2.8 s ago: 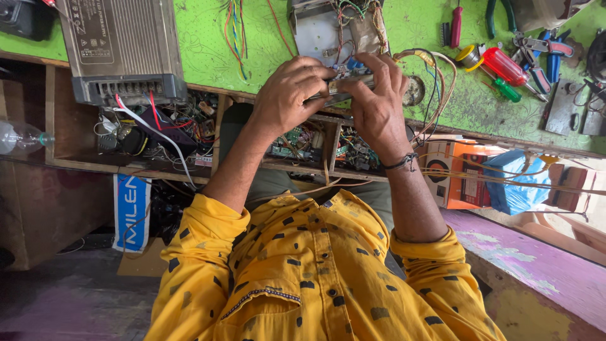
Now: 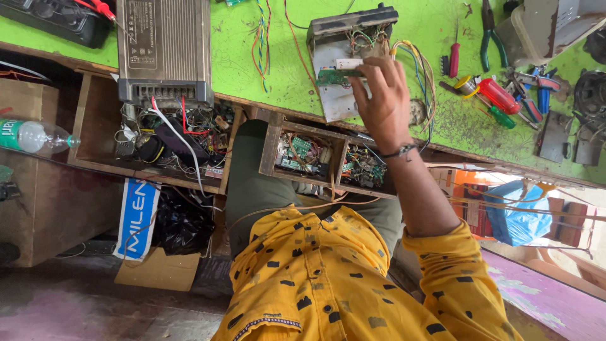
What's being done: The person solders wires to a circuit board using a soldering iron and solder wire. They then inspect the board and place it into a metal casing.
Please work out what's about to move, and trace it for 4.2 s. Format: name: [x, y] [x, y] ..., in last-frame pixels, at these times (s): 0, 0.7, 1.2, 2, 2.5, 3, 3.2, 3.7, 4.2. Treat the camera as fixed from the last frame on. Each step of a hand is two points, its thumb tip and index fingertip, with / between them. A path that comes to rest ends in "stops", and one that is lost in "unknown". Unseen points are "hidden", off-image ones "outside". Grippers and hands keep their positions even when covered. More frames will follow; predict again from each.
green circuit board with blue capacitors: [352, 74] [352, 64] [353, 70] [354, 78] [354, 94] [356, 99] [354, 97] [357, 99] [364, 78]
right hand: [347, 76]/[360, 66] [345, 48]/[352, 43] [381, 94]/[384, 89] [360, 86]/[359, 77] [359, 107]/[358, 99] [351, 104]/[358, 100] [349, 108]/[350, 106] [371, 108]/[373, 104] [391, 77]/[389, 74]

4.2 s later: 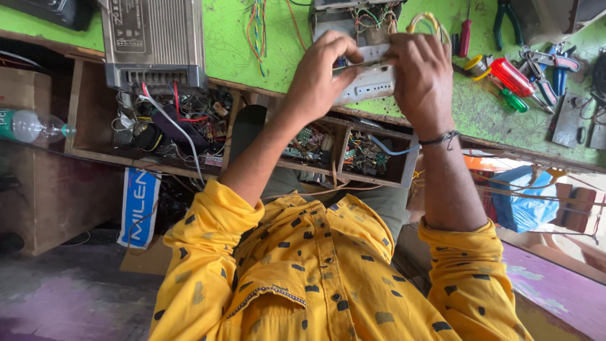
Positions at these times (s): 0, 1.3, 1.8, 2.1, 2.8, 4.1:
left hand: [362, 69]/[357, 58] [341, 60]/[342, 44] [347, 65]/[344, 46] [354, 55]/[355, 21] [309, 44]/[294, 14] [314, 43]/[316, 17]
right hand: [395, 57]/[394, 54] [374, 50]/[376, 46] [374, 52]/[375, 49] [373, 48]/[375, 43] [377, 77]/[383, 57] [382, 76]/[380, 64]

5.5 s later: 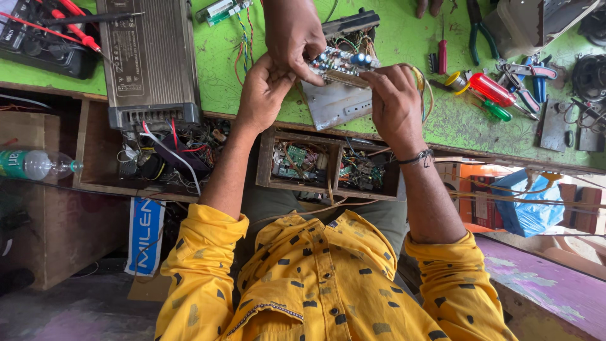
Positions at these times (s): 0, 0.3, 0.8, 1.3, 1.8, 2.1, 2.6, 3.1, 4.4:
green circuit board with blue capacitors: [341, 65] [339, 63] [372, 45] [377, 48] [382, 47] [389, 45] [397, 38] [390, 56] [361, 46]
left hand: [297, 68]/[297, 53] [299, 68]/[298, 58] [298, 72]/[301, 63] [299, 72]/[301, 65] [299, 72]/[300, 64] [298, 74]/[299, 64] [298, 74]/[299, 64] [296, 75]/[298, 67] [371, 72]/[347, 56]
right hand: [376, 86]/[364, 73] [372, 82]/[363, 74] [388, 76]/[386, 64] [387, 78]/[388, 69] [388, 78]/[390, 68] [391, 72]/[392, 61] [395, 61]/[396, 50] [401, 65]/[405, 54] [438, 68]/[428, 84]

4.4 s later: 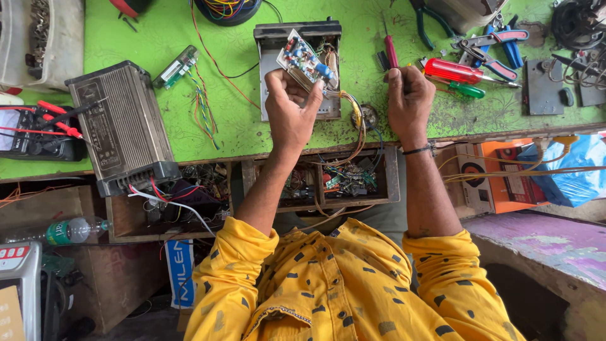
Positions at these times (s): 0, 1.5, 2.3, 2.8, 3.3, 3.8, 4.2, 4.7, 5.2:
green circuit board with blue capacitors: [305, 63] [302, 110] [300, 130] [300, 129] [296, 126] [296, 127] [290, 104] [295, 99] [289, 96]
open metal casing with black front panel: [299, 72] [280, 80] [267, 85] stops
left hand: [322, 84]/[295, 75] [306, 122]/[292, 95] [303, 153]/[291, 125] [303, 153]/[291, 124] [307, 162]/[298, 123] [303, 159]/[287, 132] [303, 137]/[274, 92] [299, 135]/[272, 103] [292, 133]/[265, 100]
right hand: [391, 61]/[389, 77] [314, 118]/[297, 97] [316, 138]/[296, 122] [317, 138]/[296, 122] [312, 136]/[297, 121] [308, 133]/[296, 115] [308, 122]/[285, 103] [322, 95]/[300, 105] [310, 105]/[288, 103]

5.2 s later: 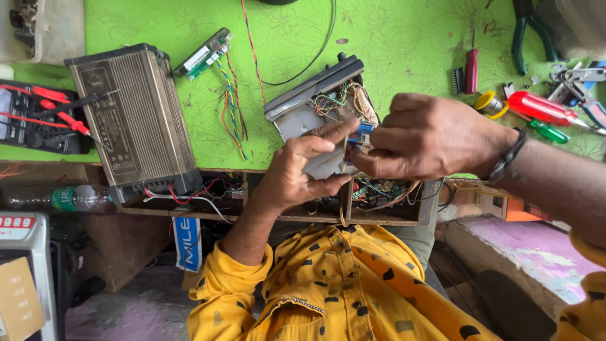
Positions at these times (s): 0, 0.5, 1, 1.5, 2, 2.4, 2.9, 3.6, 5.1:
green circuit board with blue capacitors: [354, 142] [355, 164] [344, 165] stops
left hand: [350, 184]/[327, 149] [357, 206]/[331, 175] [353, 208]/[319, 179] stops
right hand: [374, 151]/[354, 155] [368, 183]/[369, 168] [353, 185]/[355, 174] stops

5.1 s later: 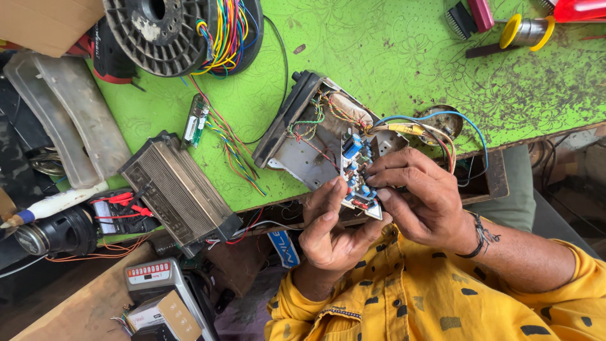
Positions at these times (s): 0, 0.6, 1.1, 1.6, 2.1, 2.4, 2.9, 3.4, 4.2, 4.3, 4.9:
green circuit board with blue capacitors: [358, 173] [359, 172] [319, 151] [314, 136] [315, 130] [316, 132] stops
left hand: [385, 217]/[327, 211] [387, 213]/[329, 209] [308, 179]/[292, 162] [290, 140]/[282, 120] [280, 140]/[289, 126] [283, 144]/[287, 128] [279, 143]/[283, 127] [279, 146]/[272, 130] [280, 147]/[276, 136] stops
right hand: [383, 187]/[375, 179] [385, 185]/[378, 176] [355, 150]/[348, 124] [335, 136]/[323, 103] [342, 137]/[322, 100] [347, 140]/[327, 104] [344, 136]/[329, 100] [342, 135]/[325, 104] stops

